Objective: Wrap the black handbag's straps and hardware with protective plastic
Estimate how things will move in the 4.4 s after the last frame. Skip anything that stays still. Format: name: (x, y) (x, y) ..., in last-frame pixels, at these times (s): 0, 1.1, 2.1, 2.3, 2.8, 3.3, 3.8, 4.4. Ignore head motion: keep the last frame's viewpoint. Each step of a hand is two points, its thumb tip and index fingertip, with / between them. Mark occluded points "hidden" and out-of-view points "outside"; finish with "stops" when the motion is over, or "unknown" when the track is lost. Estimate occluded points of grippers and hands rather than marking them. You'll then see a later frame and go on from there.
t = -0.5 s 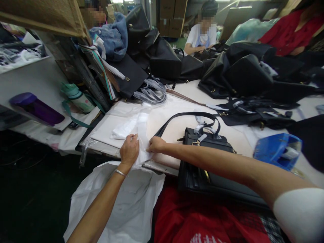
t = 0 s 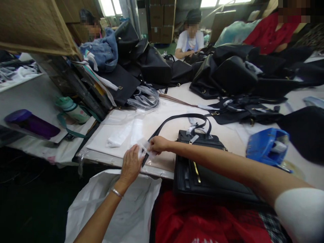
clear plastic strap sleeve: (143, 147) (173, 134) (143, 152) (146, 150) (151, 145) (154, 144) (156, 143) (162, 140)
left hand: (144, 156)/(140, 145) (178, 134)/(174, 136) (147, 144)/(145, 147) (150, 141)/(148, 145) (156, 139)/(153, 141) (159, 139)/(155, 140) (160, 140)/(157, 139) (164, 140)/(160, 139)
right hand: (149, 151)/(152, 152) (176, 130)/(178, 133) (161, 127)/(161, 127) (170, 126)/(168, 126) (180, 128)/(177, 128) (184, 126)/(180, 126) (187, 128)/(184, 128) (187, 127)/(184, 127)

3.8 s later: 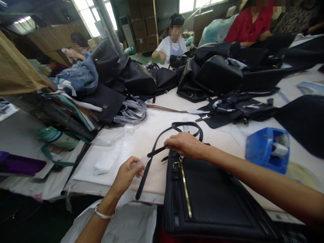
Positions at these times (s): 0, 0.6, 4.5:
clear plastic strap sleeve: (139, 169) (144, 164) (166, 140)
left hand: (143, 164)/(140, 163) (146, 165)/(144, 164) (167, 140)/(166, 140)

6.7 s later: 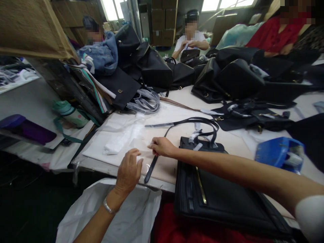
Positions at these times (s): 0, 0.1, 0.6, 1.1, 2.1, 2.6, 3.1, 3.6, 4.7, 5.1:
black handbag with gold zipper: (220, 189) (220, 189) (220, 189) (220, 189) (219, 183) (220, 184) (218, 187) (218, 187) (227, 178) (241, 180)
clear plastic strap sleeve: (142, 148) (144, 144) (145, 189) (147, 168) (143, 165) (148, 162) (161, 163) (173, 148) (224, 130) (248, 133)
left hand: (140, 160)/(141, 153) (142, 163)/(144, 157) (142, 156)/(145, 148) (153, 164)/(151, 166) (148, 159)/(145, 162) (153, 157)/(149, 159) (164, 155)/(165, 157) (172, 149)/(171, 149) (208, 130)/(216, 129) (235, 127)/(239, 129)
right hand: (150, 147)/(153, 149) (153, 148)/(155, 148) (155, 193)/(153, 192) (154, 159)/(158, 159) (182, 140)/(179, 138) (190, 144)/(186, 143) (194, 146)/(189, 146) (201, 142)/(195, 141) (260, 136)/(247, 135) (286, 144)/(271, 139)

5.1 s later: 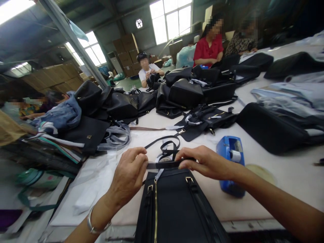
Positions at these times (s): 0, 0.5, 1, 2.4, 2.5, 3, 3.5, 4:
black handbag with gold zipper: (175, 208) (180, 209) (179, 214) (168, 173) (167, 174) (163, 187) (176, 242) outside
clear plastic strap sleeve: (132, 156) (132, 156) (132, 156) (144, 148) (142, 148) (138, 173) outside outside
clear plastic strap sleeve: (156, 165) (163, 165) (164, 174) (142, 147) (140, 147) (130, 175) outside outside
left hand: (146, 164)/(149, 164) (153, 161)/(156, 163) (160, 171)/(162, 174) (141, 140)/(141, 141) (142, 142)/(141, 144) (126, 185)/(129, 179) outside outside
right hand: (183, 166)/(178, 163) (189, 168)/(184, 165) (167, 177)/(165, 172) (141, 142)/(142, 141) (141, 142)/(141, 142) (143, 161)/(142, 161) (134, 234)/(135, 233) outside

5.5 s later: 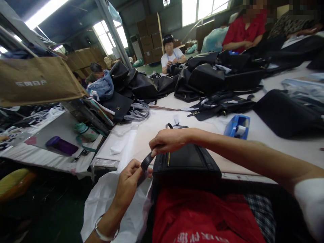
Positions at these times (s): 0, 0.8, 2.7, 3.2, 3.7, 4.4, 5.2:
black handbag with gold zipper: (183, 162) (193, 167) hidden hidden hidden (186, 166) (186, 168)
clear plastic strap sleeve: (146, 165) (158, 189) hidden hidden hidden (169, 140) (172, 139)
clear plastic strap sleeve: (147, 167) (159, 190) hidden hidden hidden (170, 141) (173, 141)
left hand: (144, 165)/(143, 170) (159, 172)/(156, 179) unknown
right hand: (158, 153)/(161, 151) (169, 170)/(170, 164) unknown

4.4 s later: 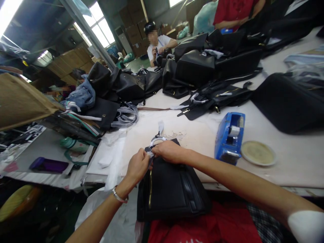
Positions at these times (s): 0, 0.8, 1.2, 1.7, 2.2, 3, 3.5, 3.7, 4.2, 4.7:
clear plastic strap sleeve: (150, 154) (154, 152) (155, 151) (153, 153) (150, 153) (154, 148) (155, 147) (156, 147) stops
clear plastic strap sleeve: (151, 155) (155, 154) (155, 152) (153, 154) (151, 154) (154, 150) (156, 149) (156, 149) (158, 149) (159, 149)
left hand: (149, 155)/(148, 158) (154, 152)/(153, 155) (153, 152)/(153, 155) (151, 153)/(150, 156) (148, 153)/(147, 156) (150, 151)/(149, 154) (153, 152)/(151, 156) (154, 151)/(152, 155) (157, 151)/(156, 153) (160, 150)/(161, 150)
right hand: (158, 155)/(157, 155) (160, 150)/(158, 150) (162, 149)/(161, 149) (152, 147)/(150, 146) (152, 150)/(150, 151) (161, 148)/(160, 146) (163, 152)/(162, 152) (162, 152)/(161, 152) (165, 150)/(164, 151) (164, 151)/(162, 147)

